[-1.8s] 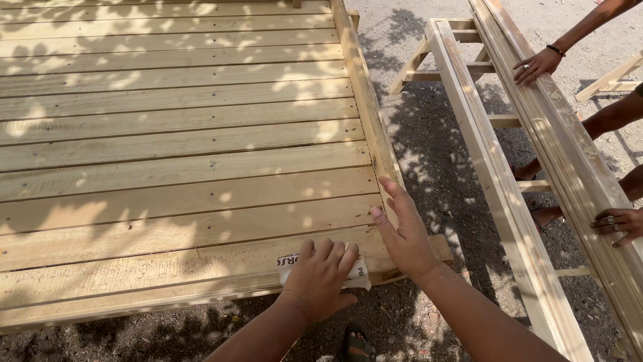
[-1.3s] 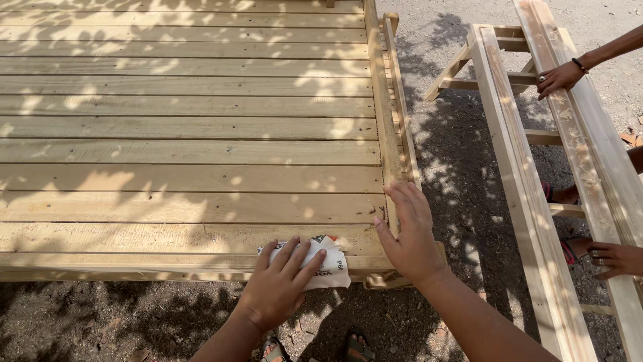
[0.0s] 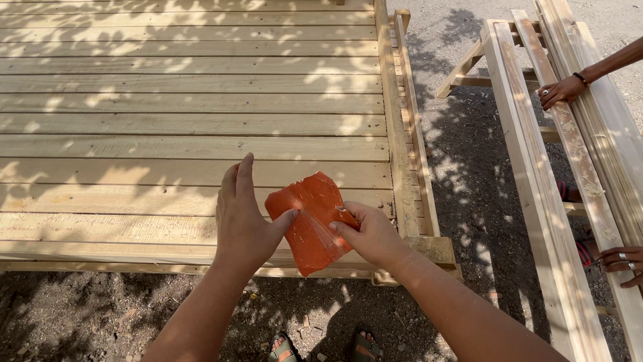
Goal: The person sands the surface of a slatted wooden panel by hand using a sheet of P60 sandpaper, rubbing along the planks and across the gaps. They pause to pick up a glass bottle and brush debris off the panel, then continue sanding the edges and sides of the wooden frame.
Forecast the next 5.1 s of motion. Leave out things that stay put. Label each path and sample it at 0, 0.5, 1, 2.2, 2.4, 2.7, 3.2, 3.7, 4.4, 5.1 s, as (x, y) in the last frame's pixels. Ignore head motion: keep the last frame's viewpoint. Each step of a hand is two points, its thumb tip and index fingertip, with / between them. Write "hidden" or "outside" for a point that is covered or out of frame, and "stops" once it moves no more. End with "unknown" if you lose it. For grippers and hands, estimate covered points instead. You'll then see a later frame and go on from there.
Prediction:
orange sandpaper sheet with white printed back: (312, 222) (320, 201) (222, 220) (372, 249) (300, 246) (44, 238) (154, 249) (102, 259) (202, 260) (175, 267)
left hand: (294, 207)/(266, 162) (295, 221)/(276, 184) (222, 238)/(230, 209) (380, 268)/(381, 256) (309, 268)/(309, 253) (60, 251)/(59, 235) (171, 248)/(141, 229) (98, 255)/(115, 237) (168, 250)/(166, 242) (155, 259)/(156, 245)
right hand: (331, 226)/(331, 222) (339, 205)/(337, 196) (380, 196)/(383, 185) (369, 198)/(372, 179) (322, 196)/(322, 181) (262, 209)/(257, 193) (178, 212)/(164, 197) (135, 222)/(114, 204) (139, 222)/(120, 203) (144, 224)/(123, 202)

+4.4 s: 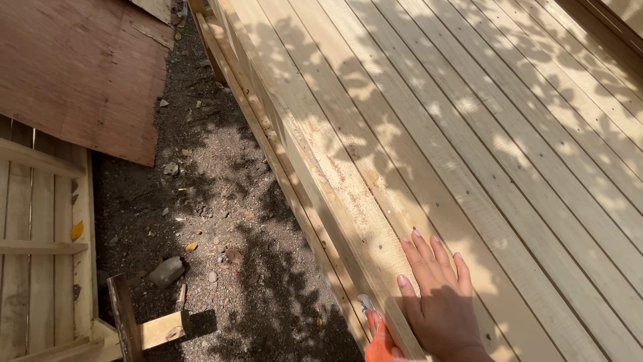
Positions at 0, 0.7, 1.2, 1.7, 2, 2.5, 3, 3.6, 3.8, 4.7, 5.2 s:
orange sandpaper sheet with white printed back: (379, 337) (344, 292) (394, 315) (302, 155) (403, 332) outside (376, 281) outside outside outside outside
left hand: (368, 292)/(362, 265) (343, 269)/(349, 250) (388, 297)/(375, 261) (327, 176)/(329, 152) outside/(454, 351) outside (351, 298)/(381, 338) outside outside outside outside
right hand: (403, 278)/(406, 240) (399, 278)/(407, 238) (400, 280)/(404, 240) (432, 272)/(445, 244) (525, 346)/(511, 358) outside outside outside outside outside outside

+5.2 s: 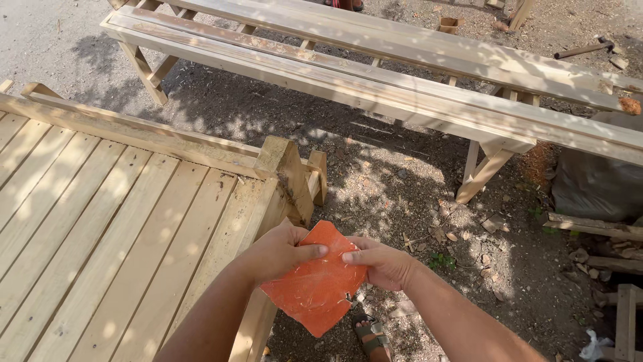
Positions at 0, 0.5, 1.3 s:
orange sandpaper sheet with white printed back: (315, 279) (334, 280) (254, 316)
left hand: (323, 254)/(320, 258) (183, 295)/(191, 274) (186, 314)/(170, 275)
right hand: (348, 252)/(332, 246) (328, 316)/(331, 303) (238, 340)/(230, 323)

